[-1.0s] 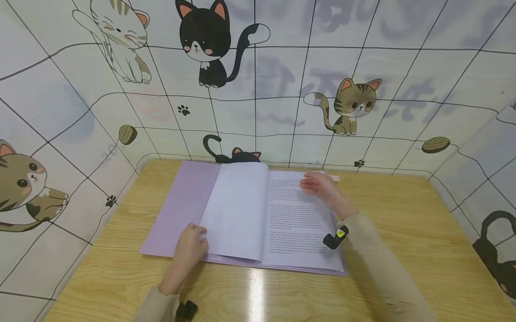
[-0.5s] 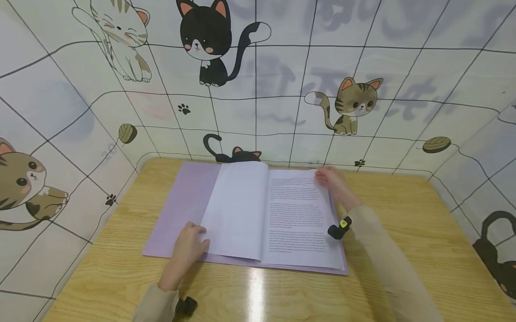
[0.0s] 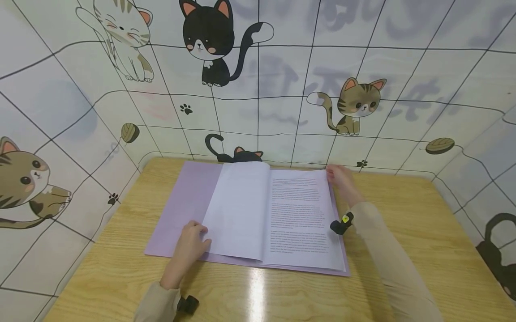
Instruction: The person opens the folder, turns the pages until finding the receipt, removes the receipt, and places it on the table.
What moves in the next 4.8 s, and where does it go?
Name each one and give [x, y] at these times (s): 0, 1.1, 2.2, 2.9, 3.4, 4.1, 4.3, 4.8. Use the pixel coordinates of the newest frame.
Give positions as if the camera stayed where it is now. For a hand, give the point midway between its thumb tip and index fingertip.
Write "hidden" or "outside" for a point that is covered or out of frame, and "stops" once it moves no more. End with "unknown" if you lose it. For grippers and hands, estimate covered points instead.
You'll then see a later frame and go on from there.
white page with small print: [302, 218] [303, 216] [302, 209] [297, 206] [294, 204] [285, 200] [281, 200] [273, 199]
left hand: [210, 237] [211, 238] [211, 238] [211, 238] [212, 238] [240, 228] [256, 232] [273, 238]
right hand: [332, 166] [330, 172] [319, 176] [310, 186] [304, 187] [288, 187] [283, 186] [271, 187]

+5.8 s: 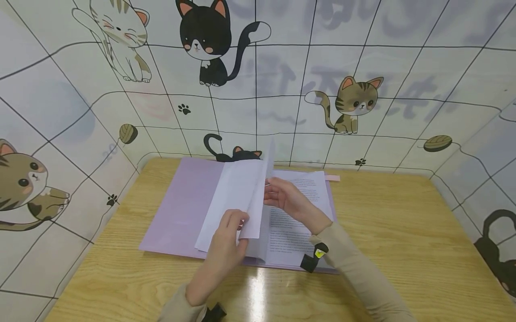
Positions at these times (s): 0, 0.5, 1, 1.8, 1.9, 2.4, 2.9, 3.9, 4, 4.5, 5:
white page with small print: [259, 199] [252, 202] [243, 204] [240, 208] stops
white page with small print: [297, 226] [297, 226] [297, 226] [297, 226] [297, 226] [302, 216] [302, 217] [302, 212] [303, 211] [304, 206] [303, 205]
left hand: [247, 229] [229, 228] [211, 226] [208, 236] stops
right hand: [268, 183] [278, 184] [293, 184] [318, 177] [320, 176] [328, 170] [333, 166] [328, 173] [327, 174] [324, 175] [317, 179]

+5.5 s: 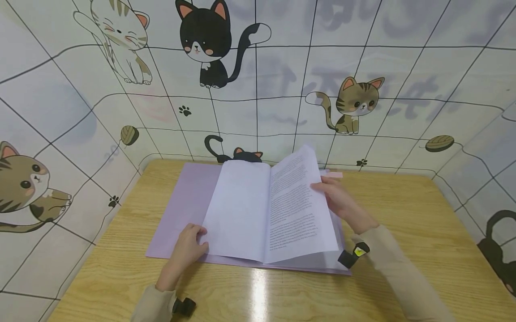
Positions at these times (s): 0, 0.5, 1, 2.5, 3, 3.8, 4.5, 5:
white page with small print: [299, 207] [294, 206] [287, 204] [262, 203] [259, 210] [242, 205] [238, 210] [237, 211]
left hand: [208, 240] [208, 240] [211, 237] [259, 244] [243, 241] [206, 228] [204, 237] [208, 241]
right hand: [311, 183] [305, 183] [293, 185] [262, 188] [262, 191] [281, 191] [307, 185] [324, 181]

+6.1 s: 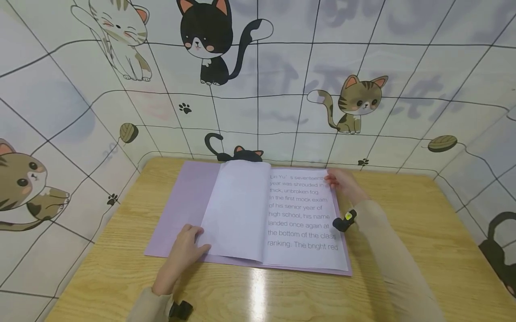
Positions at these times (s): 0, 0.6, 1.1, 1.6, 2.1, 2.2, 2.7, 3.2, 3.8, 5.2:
white page with large print: [302, 218] [303, 217] [302, 216] [303, 215] [303, 213] [302, 213] [301, 210] [298, 208] [287, 206] [259, 202]
left hand: [208, 241] [208, 241] [209, 241] [209, 241] [209, 241] [209, 241] [209, 241] [209, 241] [231, 234] [250, 240]
right hand: [331, 172] [333, 176] [328, 177] [324, 182] [321, 187] [321, 188] [315, 190] [305, 189] [287, 186] [258, 189]

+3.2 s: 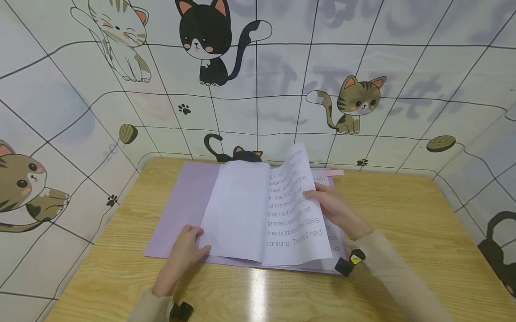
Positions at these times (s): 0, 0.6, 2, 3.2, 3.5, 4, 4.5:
white page with large print: [297, 208] [286, 206] [258, 202] [242, 206] [239, 209] stops
left hand: [208, 241] [230, 235] [249, 240] [207, 229] [206, 234] [204, 241] [207, 244]
right hand: [305, 189] [286, 187] [257, 189] [282, 191] [295, 189] [312, 188] [317, 189]

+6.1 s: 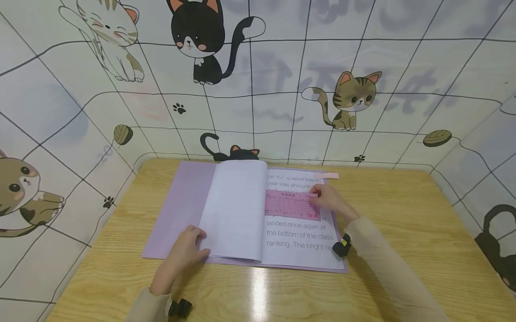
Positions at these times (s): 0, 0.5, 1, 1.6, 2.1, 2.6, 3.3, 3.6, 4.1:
pink paper receipt: [292, 205] [293, 203] [296, 201] [308, 199] [324, 197] [348, 199] [377, 210] [382, 215] [381, 221]
right hand: [312, 199] [311, 194] [315, 192] [329, 192] [345, 192] [369, 194] [396, 204] [400, 208] [400, 211]

